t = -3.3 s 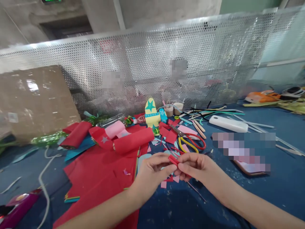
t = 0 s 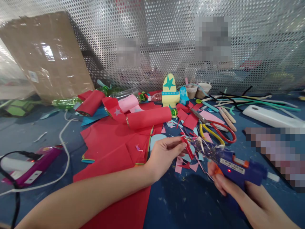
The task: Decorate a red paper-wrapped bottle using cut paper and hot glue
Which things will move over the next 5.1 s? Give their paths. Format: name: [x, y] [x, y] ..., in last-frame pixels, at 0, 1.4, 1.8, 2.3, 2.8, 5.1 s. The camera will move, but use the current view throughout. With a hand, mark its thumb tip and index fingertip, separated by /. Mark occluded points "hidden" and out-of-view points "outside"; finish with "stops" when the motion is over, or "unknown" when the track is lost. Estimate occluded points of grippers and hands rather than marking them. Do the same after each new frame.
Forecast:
dark blue hot glue gun: [238, 173] [234, 175] [234, 174] [234, 179] [236, 176] hidden
left hand: [191, 144]/[187, 145] [189, 146]/[187, 138] [189, 147]/[189, 139] [189, 146]/[188, 138] [191, 148]/[191, 141] [183, 139]/[179, 137]
right hand: [215, 176]/[205, 164] [225, 199]/[204, 183] [225, 196]/[203, 182] [221, 193]/[206, 180] [234, 198]/[207, 187] unknown

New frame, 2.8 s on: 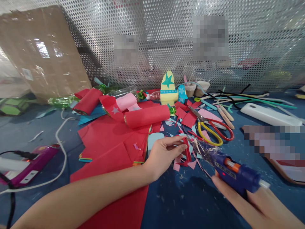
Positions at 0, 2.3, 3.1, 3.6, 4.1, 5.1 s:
small folded red paper strip: [187, 149] [182, 142] [183, 141] [193, 150] [193, 149] [201, 152]
dark blue hot glue gun: [233, 173] hidden [239, 170] [240, 167] stops
left hand: [189, 146]/[189, 139] [181, 137]/[177, 135] [183, 135]/[178, 134] [193, 147]/[186, 142] [195, 150]/[193, 146] [198, 155]/[204, 156]

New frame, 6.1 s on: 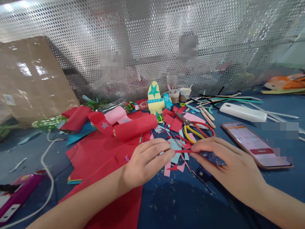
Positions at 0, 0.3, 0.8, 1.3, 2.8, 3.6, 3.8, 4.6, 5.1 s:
small folded red paper strip: [182, 151] [181, 153] [180, 149] [180, 146] hidden hidden hidden hidden hidden
red paper-wrapped green bottle: [136, 127] [136, 127] [136, 127] [136, 127] [137, 126] [160, 132] [162, 136] [166, 135] [161, 125]
left hand: [167, 157]/[177, 156] [170, 157]/[175, 159] [170, 152]/[172, 151] [170, 146]/[172, 145] [144, 136]/[146, 116] [166, 129]/[167, 127] [167, 132]/[169, 131] [167, 112]/[173, 124] [156, 108]/[156, 108]
right hand: [196, 152]/[193, 156] [196, 153]/[192, 158] [195, 149]/[190, 151] [192, 147]/[189, 146] [187, 133]/[191, 143] [181, 78]/[164, 95] [178, 83]/[168, 97] [177, 91]/[167, 108] [160, 125]/[161, 123]

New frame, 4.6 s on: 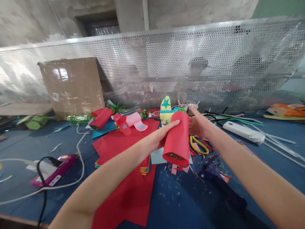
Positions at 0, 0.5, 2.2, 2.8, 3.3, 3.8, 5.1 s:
red paper-wrapped green bottle: [178, 137] [176, 129] [162, 122] [159, 121] [162, 124] [162, 125] [169, 128]
scissors with red and yellow handles: [199, 144] [199, 144] [219, 128] [210, 139] [202, 149] [200, 148] [205, 149]
left hand: [180, 120]/[183, 130] [173, 117]/[171, 116] [157, 134]/[151, 118] [154, 132]/[148, 117] [155, 133]/[150, 118] [156, 134]/[150, 120] [162, 139]/[157, 122]
right hand: [188, 106]/[179, 118] [174, 129]/[173, 128] [203, 130]/[205, 135] unknown

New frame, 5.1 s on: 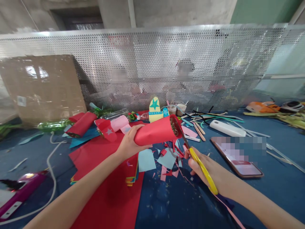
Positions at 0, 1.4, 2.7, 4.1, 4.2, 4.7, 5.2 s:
red paper-wrapped green bottle: [157, 132] [157, 131] [154, 135] [148, 133] [152, 141] [157, 155] [166, 147]
scissors with red and yellow handles: [193, 154] [198, 152] [199, 156] [210, 148] [220, 136] [208, 137] [207, 128]
left hand: [150, 144]/[144, 127] [151, 149]/[149, 128] [143, 157]/[148, 137] [130, 153]/[148, 149] [126, 162]/[150, 158] [130, 174]/[156, 169] [154, 143]/[154, 124]
right hand: [187, 159]/[184, 161] [190, 156]/[195, 160] [189, 161]/[198, 166] [205, 155]/[198, 151] [200, 139]/[206, 141] [182, 168]/[185, 146] [181, 141]/[187, 137]

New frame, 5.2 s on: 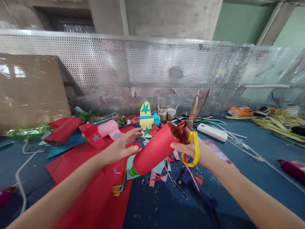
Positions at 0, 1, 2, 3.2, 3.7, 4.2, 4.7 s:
red paper-wrapped green bottle: [154, 151] [140, 120] [151, 127] [147, 127] [149, 131] [146, 133] [142, 135]
scissors with red and yellow handles: [192, 132] [178, 146] hidden [183, 142] [183, 143] [182, 141] [181, 144]
left hand: [142, 148]/[144, 129] [142, 134]/[132, 118] [145, 139]/[142, 121] [146, 145]/[143, 127] [145, 151]/[144, 131] [142, 152]/[145, 134] [136, 156]/[142, 142]
right hand: [169, 145]/[174, 141] [171, 143]/[180, 158] unknown

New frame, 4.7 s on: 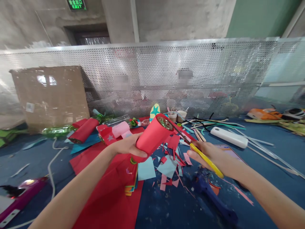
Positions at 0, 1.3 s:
red paper-wrapped green bottle: [153, 137] [147, 144]
scissors with red and yellow handles: [194, 148] [207, 135]
left hand: [148, 157]/[153, 144] [136, 163]/[149, 153]
right hand: [184, 148]/[200, 156] [200, 135]/[199, 142]

